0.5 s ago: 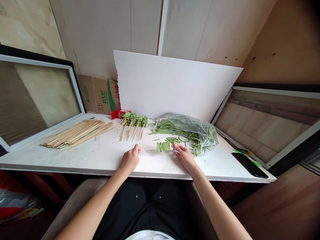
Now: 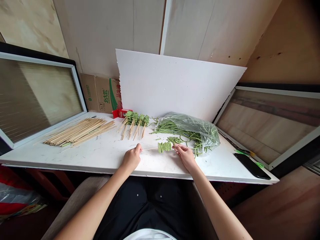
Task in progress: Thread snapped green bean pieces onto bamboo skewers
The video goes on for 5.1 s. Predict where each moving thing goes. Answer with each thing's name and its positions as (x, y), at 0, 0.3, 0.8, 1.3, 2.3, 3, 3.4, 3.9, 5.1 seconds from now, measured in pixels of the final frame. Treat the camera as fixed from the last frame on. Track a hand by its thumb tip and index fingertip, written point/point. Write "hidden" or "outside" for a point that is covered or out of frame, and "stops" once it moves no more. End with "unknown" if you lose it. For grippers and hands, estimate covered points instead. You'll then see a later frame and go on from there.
bamboo skewer with green bean pieces: (161, 147) (161, 147) (161, 148) (161, 147) (154, 136) (161, 148) stops
left hand: (135, 154)/(141, 152) (135, 154)/(141, 151) (135, 154)/(141, 152) (136, 154)/(141, 152) (133, 150)/(136, 147) (135, 153)/(140, 151) stops
right hand: (175, 145)/(173, 146) (177, 144)/(174, 145) (176, 145)/(174, 145) (174, 146)/(173, 148) (160, 138)/(160, 139) (179, 146)/(178, 148) (178, 148)/(177, 146) (178, 148)/(176, 146) (178, 149)/(178, 152)

